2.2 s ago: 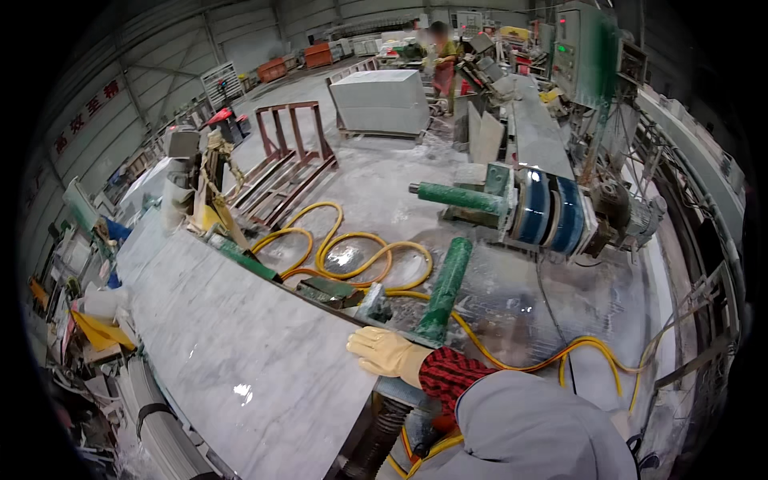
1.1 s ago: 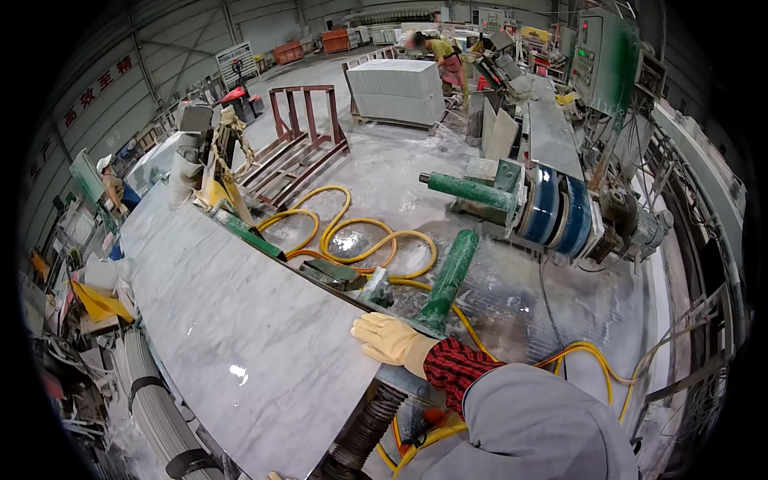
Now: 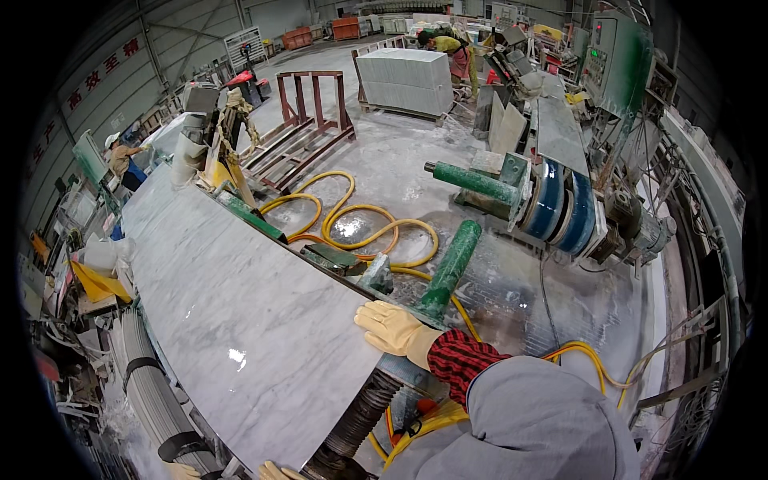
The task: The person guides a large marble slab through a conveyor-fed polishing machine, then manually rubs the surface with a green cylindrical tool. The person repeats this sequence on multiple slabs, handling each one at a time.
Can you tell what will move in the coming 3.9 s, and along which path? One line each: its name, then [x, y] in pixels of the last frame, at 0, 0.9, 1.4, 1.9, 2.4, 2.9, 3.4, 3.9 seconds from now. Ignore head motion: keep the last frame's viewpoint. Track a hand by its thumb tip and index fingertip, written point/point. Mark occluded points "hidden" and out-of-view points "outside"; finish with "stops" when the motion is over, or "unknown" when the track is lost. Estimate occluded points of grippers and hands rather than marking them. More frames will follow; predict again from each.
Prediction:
white-grey marble slab: [301, 367] [293, 388] [294, 392] [293, 394] [296, 395] [305, 391] stops
left hand: [286, 470]/[268, 464] [294, 470]/[277, 465] [299, 470]/[282, 466] [300, 472]/[281, 467] [301, 473]/[286, 472] [304, 473]/[283, 468] [286, 453]/[261, 449] [289, 455]/[263, 450]
right hand: [369, 336]/[360, 319] [379, 334]/[367, 319] [383, 333]/[371, 319] [383, 334]/[372, 322] [385, 337]/[374, 325] [401, 342]/[392, 328] [362, 332]/[352, 309] [331, 307]/[321, 287]

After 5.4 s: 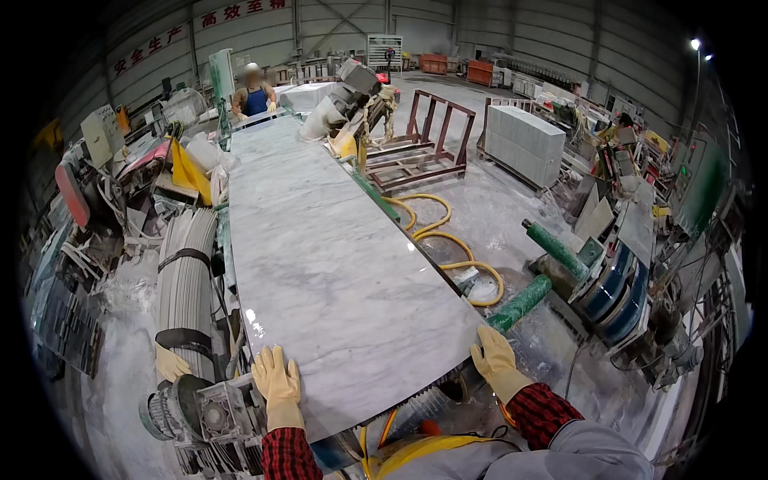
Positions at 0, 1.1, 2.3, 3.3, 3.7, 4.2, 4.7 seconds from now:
white-grey marble slab: [366, 358] [371, 362] [381, 373] [409, 392] [474, 340] [593, 289] [594, 333]
left hand: [292, 363]/[276, 347] [289, 367]/[278, 353] [320, 431]/[302, 412] [343, 383]/[316, 379] [369, 354]/[335, 341] [546, 297]/[531, 304] [570, 324]/[552, 330]
right hand: [474, 348]/[483, 327] [480, 353]/[488, 335] [434, 394]/[428, 404] [440, 453]/[423, 438] [476, 394]/[469, 395] [624, 305]/[613, 309] [616, 333]/[613, 338]

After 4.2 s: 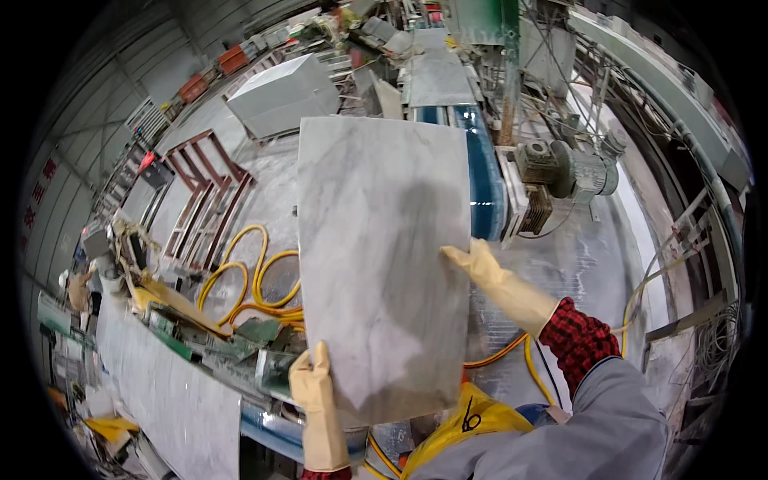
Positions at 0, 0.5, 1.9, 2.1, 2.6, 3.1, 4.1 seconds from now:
white-grey marble slab: [384, 264] [452, 273] [449, 168] [449, 158] [447, 158] [449, 158] [446, 150]
left hand: [324, 344]/[323, 355] [400, 311]/[393, 319] [408, 231]/[412, 241] [408, 234]/[417, 244] [412, 216]/[420, 225] [409, 217]/[417, 232] [414, 213]/[427, 230]
right hand: [449, 240]/[445, 243] [485, 240]/[489, 239] [499, 221]/[499, 233] [509, 229]/[500, 239] [487, 218]/[477, 234] [484, 221]/[476, 238] [481, 204]/[474, 228]

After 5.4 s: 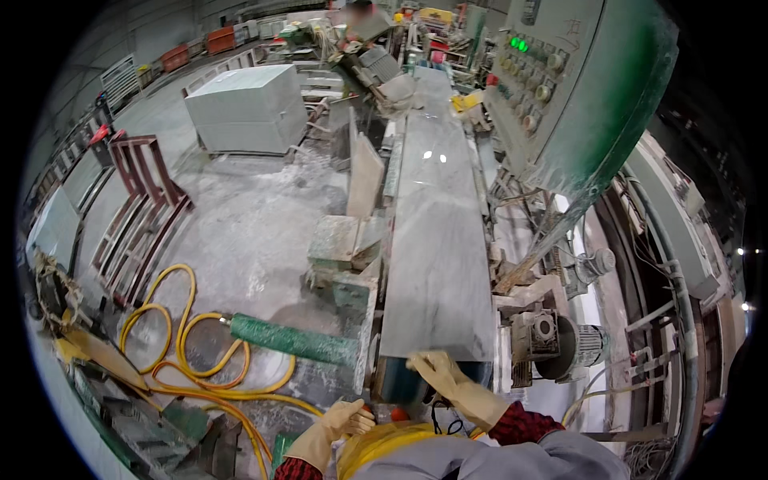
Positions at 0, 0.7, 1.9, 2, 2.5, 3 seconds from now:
white-grey marble slab: [439, 278] [453, 342] hidden hidden hidden outside
left hand: [362, 399]/[370, 417] outside outside outside unknown
right hand: [413, 360]/[414, 365] [422, 334]/[409, 322] outside outside outside outside

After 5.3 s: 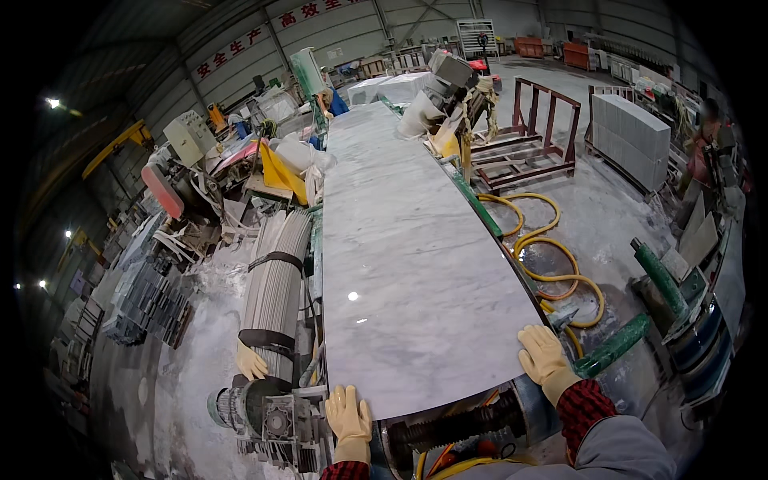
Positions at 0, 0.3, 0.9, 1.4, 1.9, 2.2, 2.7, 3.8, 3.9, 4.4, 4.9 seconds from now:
white-grey marble slab: [426, 338] [427, 342] [427, 344] [427, 348] [428, 349] [428, 351] [430, 352] [429, 357] stops
right hand: [524, 354]/[523, 335] [524, 355]/[523, 336] [525, 357]/[524, 339] [525, 359]/[525, 340] [527, 361]/[526, 343] [527, 361]/[527, 344] [528, 364]/[528, 346] [531, 368]/[529, 350] stops

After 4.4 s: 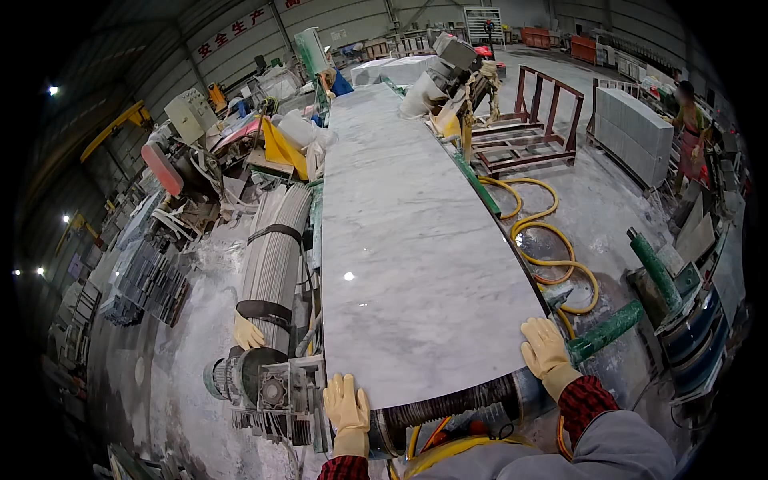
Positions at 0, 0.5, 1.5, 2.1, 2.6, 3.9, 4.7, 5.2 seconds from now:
white-grey marble slab: [426, 331] [427, 333] [427, 338] [428, 341] [428, 343] [424, 350] [439, 353] [443, 352]
left hand: [361, 391]/[348, 377] [362, 393]/[349, 379] [361, 397]/[349, 384] [362, 400]/[350, 387] [362, 402]/[351, 389] [358, 372]/[346, 353] [359, 374]/[347, 356] [363, 402]/[357, 381]
right hand: [526, 346]/[526, 328] [528, 347]/[527, 330] [531, 350]/[529, 335] [531, 352]/[530, 337] [533, 354]/[532, 339] [503, 297]/[504, 274] [532, 372]/[543, 353] [477, 407]/[471, 401]

